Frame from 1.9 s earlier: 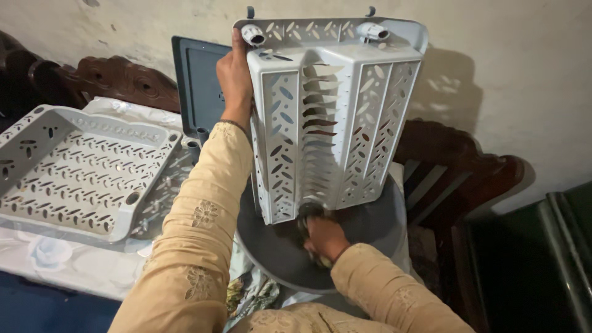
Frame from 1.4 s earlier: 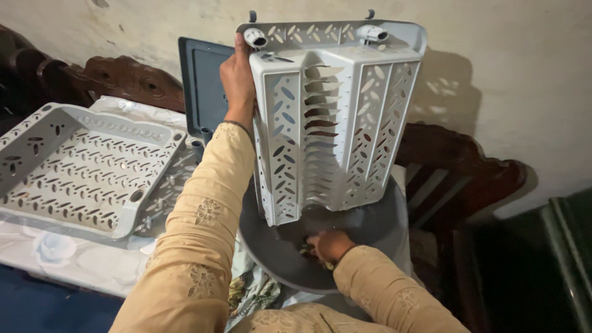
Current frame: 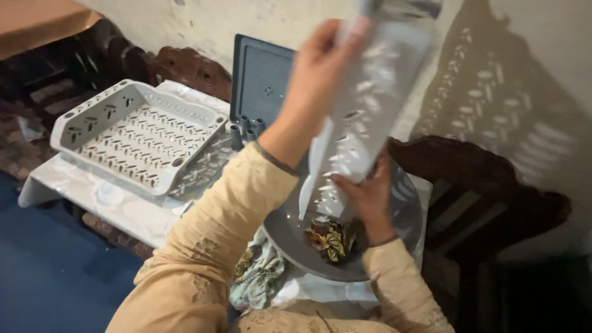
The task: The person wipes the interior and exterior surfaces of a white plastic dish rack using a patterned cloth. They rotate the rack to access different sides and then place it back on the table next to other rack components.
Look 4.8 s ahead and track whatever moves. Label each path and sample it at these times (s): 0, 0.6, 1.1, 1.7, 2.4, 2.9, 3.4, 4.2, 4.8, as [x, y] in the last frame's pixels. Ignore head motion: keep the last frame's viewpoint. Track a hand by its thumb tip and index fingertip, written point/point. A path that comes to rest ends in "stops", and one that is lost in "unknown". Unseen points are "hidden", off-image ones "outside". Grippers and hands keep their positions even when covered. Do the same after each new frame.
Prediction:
white dish rack with plate slots: [363, 111] [425, 129] [419, 123] [399, 109] [322, 102] [303, 44] [213, 11] outside outside
white flat perforated rack tray: [141, 139] [141, 139] [141, 139] [141, 139] [141, 139] [141, 139] [141, 139] [174, 130] [257, 107]
left hand: [360, 26]/[363, 32] [291, 154]/[279, 150] [304, 168]/[303, 162] [267, 146]/[261, 129] [261, 117]/[263, 109] [256, 107]/[253, 93] [189, 78]/[183, 69] [134, 71]/[131, 63] [111, 70]/[115, 61]
right hand: [332, 175]/[376, 139] [442, 176]/[418, 155] [441, 175]/[422, 153] [458, 151]/[451, 134] [410, 132]/[411, 118] [363, 168]/[365, 162] [244, 129]/[245, 128] [209, 134]/[220, 132] [284, 135]/[302, 129]

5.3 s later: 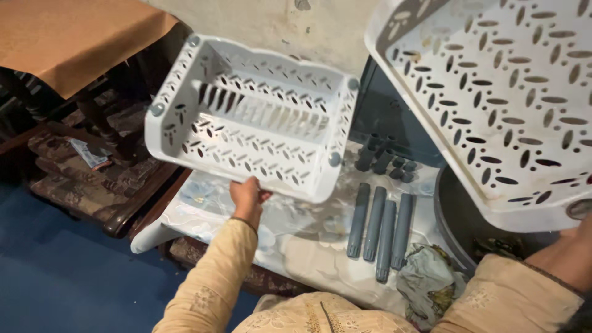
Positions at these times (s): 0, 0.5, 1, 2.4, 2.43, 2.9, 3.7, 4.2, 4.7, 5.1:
white dish rack with plate slots: [257, 118] [277, 147] [279, 149] [269, 159] stops
white flat perforated rack tray: [509, 102] [502, 90] [478, 98] [590, 141] [584, 141] [555, 149] [544, 149] [562, 151] stops
yellow and brown patterned cloth: [500, 248] [500, 248] [500, 248] [500, 248] [500, 248] [500, 248] [505, 243] [591, 263] [540, 233] [524, 238]
left hand: [256, 180]/[250, 171] [274, 192]/[271, 193] [280, 196]/[280, 200] [481, 208]/[481, 200] [480, 209]/[480, 201] [486, 207]/[487, 208] [515, 211]/[496, 214] [533, 208]/[520, 226] [509, 215]/[525, 219] [489, 227]/[505, 230]
right hand: [577, 171]/[574, 172] outside/[590, 170] [571, 180]/outside outside outside outside [487, 251]/[483, 241] [557, 229]/[557, 223] [568, 240]/[572, 213] [562, 235]/[564, 231]

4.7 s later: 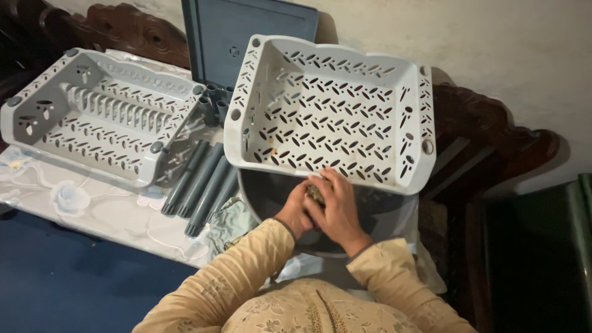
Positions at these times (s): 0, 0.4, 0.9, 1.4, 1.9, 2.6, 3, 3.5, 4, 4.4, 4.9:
white flat perforated rack tray: [328, 116] [328, 116] [328, 116] [328, 116] [333, 115] [318, 102] [337, 79] [330, 82] [323, 94] [325, 89] [328, 89]
yellow and brown patterned cloth: [315, 194] [315, 199] [334, 180] [357, 158] [383, 132] [437, 142] [373, 159] [357, 159] [350, 162] [303, 160] [328, 151]
left hand: [310, 177]/[324, 182] [309, 188]/[320, 191] [317, 193]/[323, 197] [323, 189]/[329, 197] [334, 164]/[340, 174] [298, 159]/[299, 159] [271, 109]/[275, 97] [263, 110]/[261, 98] [265, 134]/[259, 123] stops
right hand: [306, 202]/[312, 177] [307, 197]/[316, 193] [316, 191]/[322, 199] [328, 186]/[332, 195] [415, 111]/[412, 120] [494, 118]/[471, 125] [399, 132]/[395, 143] [340, 180]/[357, 156] [331, 178]/[346, 161] [288, 175]/[295, 172] [310, 162]/[313, 160]

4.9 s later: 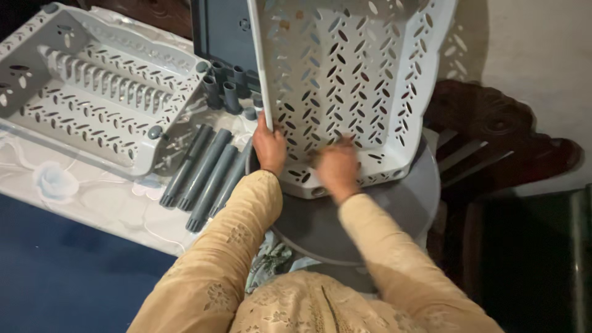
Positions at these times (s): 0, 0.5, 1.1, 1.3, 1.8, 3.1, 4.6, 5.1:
yellow and brown patterned cloth: [339, 148] [369, 142] [329, 148] [369, 145] [305, 156] [299, 152] [330, 157] [347, 154]
right hand: [320, 158]/[322, 156] [365, 143]/[372, 141] [325, 147]/[334, 144] [364, 147]/[373, 148] [311, 159]/[313, 155] [294, 155]/[296, 156] [321, 169]/[335, 162] [345, 165]/[371, 146]

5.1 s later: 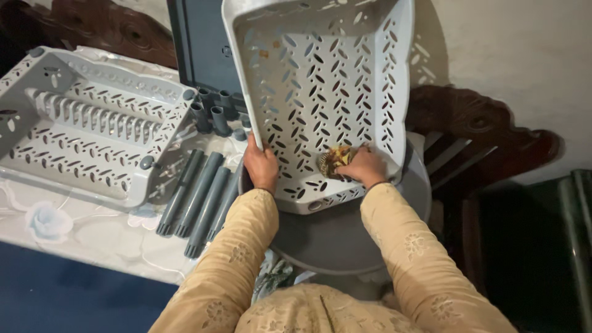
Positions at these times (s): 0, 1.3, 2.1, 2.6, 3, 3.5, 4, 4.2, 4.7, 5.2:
yellow and brown patterned cloth: [339, 161] [362, 184] [354, 188] [323, 183] [360, 195] [329, 210] [367, 203] [342, 208] [336, 164] [313, 181]
right hand: [338, 172]/[361, 151] [380, 136]/[382, 138] [359, 160]/[361, 159] [304, 191]/[302, 185] [372, 179]/[368, 159] [286, 222]/[279, 210] [328, 211]/[338, 205] [323, 220]/[321, 218] [320, 166]/[325, 153] [293, 198]/[293, 194]

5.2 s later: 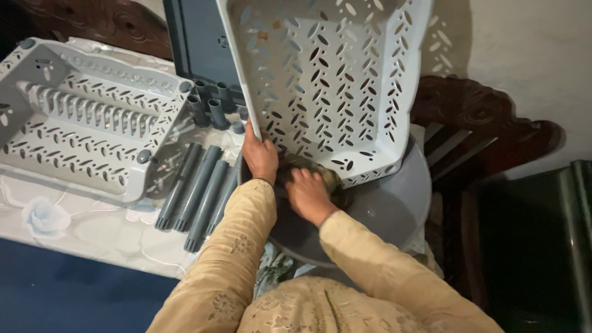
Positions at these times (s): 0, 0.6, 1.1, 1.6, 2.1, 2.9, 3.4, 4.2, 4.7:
white flat perforated rack tray: [324, 83] [319, 85] [318, 89] [316, 88] [319, 91] [334, 87] stops
yellow and brown patterned cloth: [313, 176] [355, 176] [354, 186] [333, 176] [347, 189] [329, 188] [332, 188] [316, 185] [320, 184]
left hand: [262, 132]/[251, 112] [261, 136]/[253, 121] [259, 136]/[252, 124] [259, 134]/[251, 124] [264, 140]/[253, 125] [281, 163]/[266, 150] stops
right hand: [292, 192]/[292, 189] [353, 172]/[348, 169] [357, 175]/[352, 172] [333, 189]/[331, 181] [355, 188]/[346, 180] [332, 204]/[325, 183] [339, 202]/[331, 179] [319, 203]/[314, 182] [326, 203]/[318, 178]

